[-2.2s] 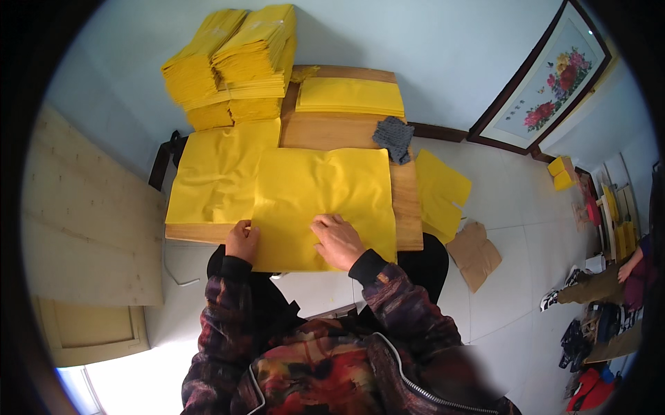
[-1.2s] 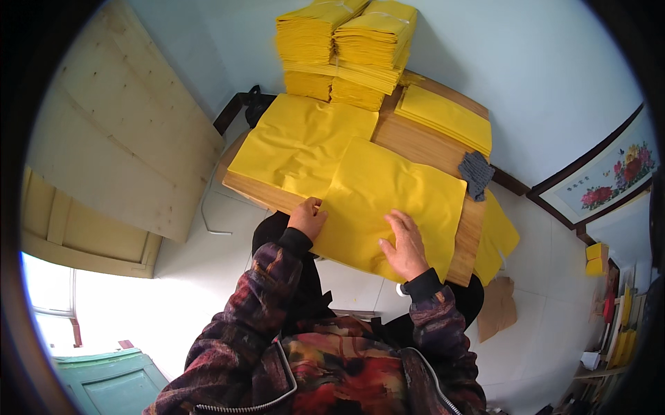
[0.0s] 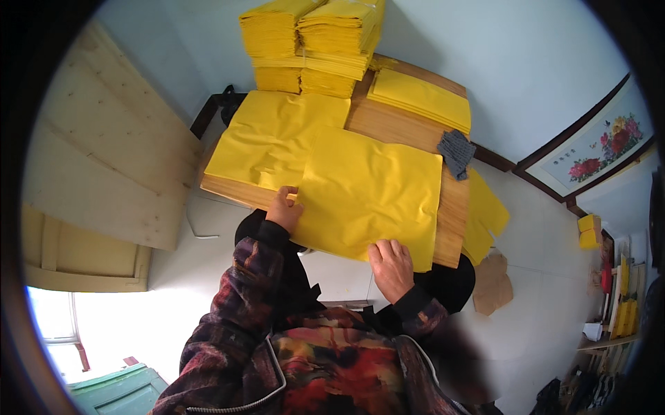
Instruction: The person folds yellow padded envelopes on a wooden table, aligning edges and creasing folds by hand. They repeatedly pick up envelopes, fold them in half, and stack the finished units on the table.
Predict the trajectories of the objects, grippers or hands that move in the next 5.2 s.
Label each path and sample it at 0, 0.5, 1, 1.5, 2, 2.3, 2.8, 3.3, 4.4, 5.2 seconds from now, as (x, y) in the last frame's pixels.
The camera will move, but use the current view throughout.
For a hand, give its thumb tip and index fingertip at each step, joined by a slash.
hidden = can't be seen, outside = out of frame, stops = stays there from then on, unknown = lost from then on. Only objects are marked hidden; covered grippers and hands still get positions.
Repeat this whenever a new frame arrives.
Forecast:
left hand: (303, 206)/(297, 192) (298, 207)/(294, 185) (338, 246)/(341, 218) (332, 241)/(339, 237) (332, 239)/(339, 235) (332, 233)/(339, 227) (351, 240)/(367, 223) (352, 246)/(352, 235) (343, 235)/(348, 228) (347, 233)/(352, 227)
right hand: (376, 259)/(373, 249) (381, 255)/(372, 237) (379, 253)/(371, 235) (396, 249)/(389, 236) (411, 255)/(409, 249) (409, 248)/(412, 247) (411, 238)/(420, 245) (417, 243)/(421, 247) (356, 251)/(364, 238) (373, 246)/(379, 229)

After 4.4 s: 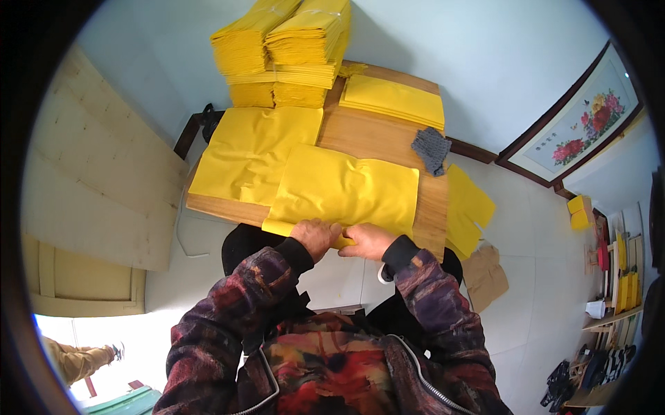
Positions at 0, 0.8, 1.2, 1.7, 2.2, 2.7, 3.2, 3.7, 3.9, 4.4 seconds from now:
thin batch of yellow paper sheets: (347, 200) (345, 200) (341, 206) (342, 213) (346, 243) (337, 272) (389, 255) (395, 240) (395, 239) (384, 215)
pile of wrinkled yellow paper sheets: (257, 151) (257, 151) (257, 151) (257, 151) (257, 151) (257, 151) (257, 151) (244, 148) (241, 155) (240, 153)
left hand: (326, 242)/(330, 235) (330, 239)/(334, 233) (334, 248)/(339, 235) (334, 247)/(338, 229) (331, 249)/(338, 238) (335, 273)/(350, 249) (331, 180)/(333, 159) (315, 165)/(318, 150) (309, 166)/(312, 151) (301, 166)/(299, 147)
right hand: (340, 256)/(348, 243) (357, 250)/(361, 232) (361, 246)/(365, 230) (362, 245)/(368, 230) (359, 261)/(357, 238) (345, 286)/(337, 251) (408, 292)/(405, 273) (416, 283)/(413, 264) (414, 285)/(411, 267) (412, 264)/(407, 246)

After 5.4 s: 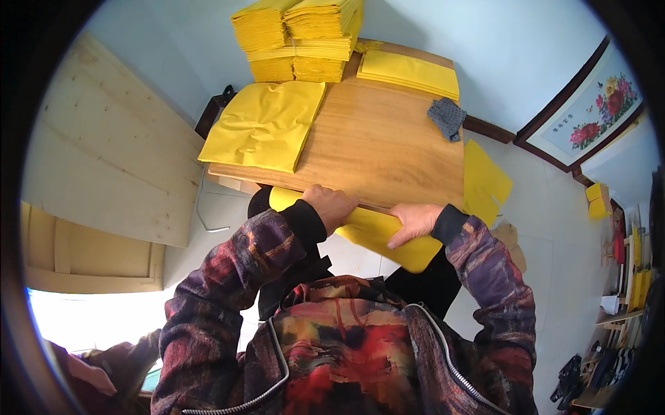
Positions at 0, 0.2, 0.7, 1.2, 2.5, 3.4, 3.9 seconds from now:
left hand: (338, 225)/(342, 210) (333, 251)/(343, 235) (336, 243)/(346, 224) (333, 240)/(341, 221) (344, 240)/(344, 224) (360, 235)/(355, 222) (355, 241)/(353, 230)
right hand: (388, 249)/(382, 231) (387, 242)/(389, 219) (391, 238)/(397, 221) (392, 253)/(395, 234) (377, 237)/(375, 213) (380, 223)/(380, 221) (379, 234)/(379, 225)

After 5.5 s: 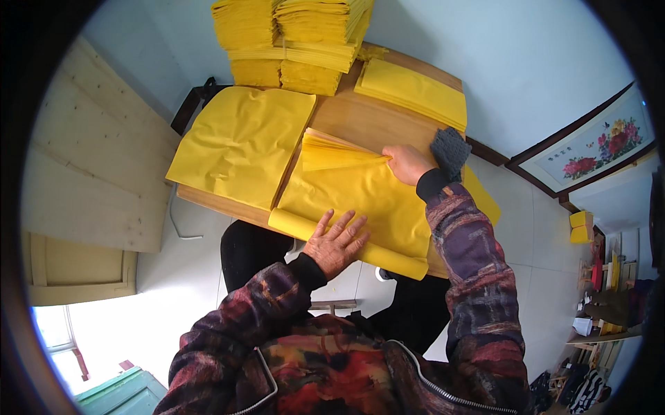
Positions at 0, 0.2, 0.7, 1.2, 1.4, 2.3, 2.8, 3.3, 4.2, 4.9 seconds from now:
thin batch of yellow paper sheets: (359, 203) (358, 199) (355, 194) (356, 192) (355, 191) (356, 190) (359, 191) (360, 192) (360, 190) (356, 185)
left hand: (352, 256)/(366, 233) (354, 260)/(367, 239) (355, 264)/(366, 245) (344, 264)/(360, 248) (343, 265)/(360, 248) (344, 261)/(360, 246) (345, 265)/(360, 251) (345, 267)/(359, 255) (343, 263)/(358, 248) (348, 258)/(367, 242)
right hand: (390, 162)/(385, 159) (388, 150)/(385, 149) (381, 138)/(375, 136) (378, 137)/(373, 136) (380, 139)/(374, 136) (379, 139)/(376, 135) (395, 123)/(404, 116) (396, 114)/(403, 108) (449, 155)/(448, 146) (371, 214)/(369, 200)

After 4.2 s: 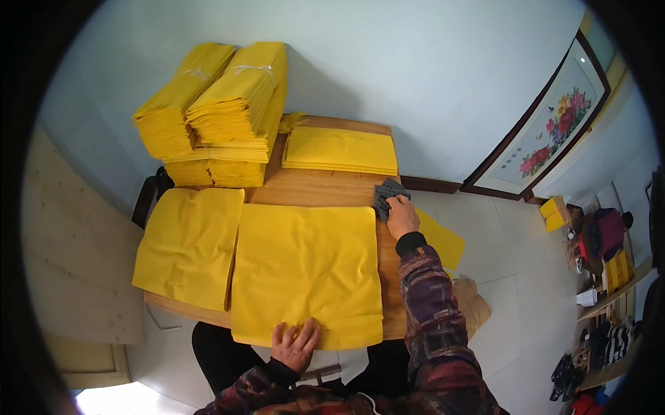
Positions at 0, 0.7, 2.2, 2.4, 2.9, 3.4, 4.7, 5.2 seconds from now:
left hand: (308, 343)/(317, 328) (311, 338)/(324, 321) (303, 336)/(309, 315) (307, 336)/(311, 318) (307, 334)/(314, 315) (300, 334)/(311, 313) (257, 332)/(266, 318) (247, 310)/(246, 305)
right hand: (392, 210)/(389, 201) (320, 296)/(315, 283) (316, 275)/(312, 256) (327, 242)/(327, 224) (324, 253)/(326, 234) (383, 309)/(380, 296) (377, 332)/(376, 318) (388, 314)/(390, 306)

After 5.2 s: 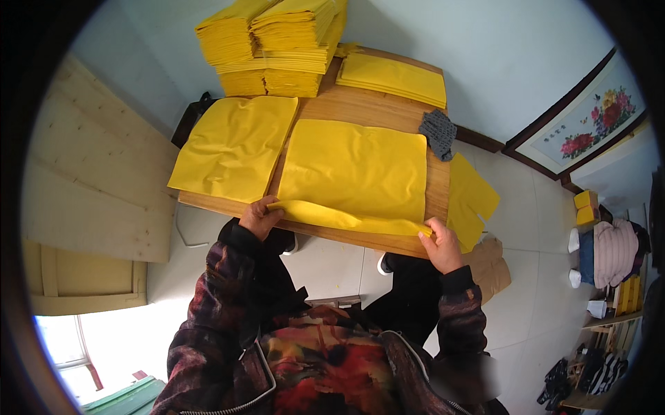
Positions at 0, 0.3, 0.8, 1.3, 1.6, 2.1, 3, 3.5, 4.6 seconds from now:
thin batch of yellow paper sheets: (354, 177) (355, 178) (354, 177) (354, 176) (354, 175) (355, 177) (355, 191) stops
left hand: (282, 213)/(283, 208) (283, 194)/(277, 191) (285, 192)/(278, 189) (289, 191)/(282, 188) (291, 190)/(283, 188) (283, 196)/(277, 195) (285, 249)/(294, 227) (281, 248)/(294, 228) (310, 237)/(304, 214)
right hand: (421, 234)/(424, 227) (421, 217)/(427, 218) (419, 211)/(424, 212) (420, 208)/(427, 210) (421, 208)/(427, 210) (419, 220)/(427, 206) (345, 219)/(347, 190) (350, 221)/(355, 193) (380, 158)/(388, 144)

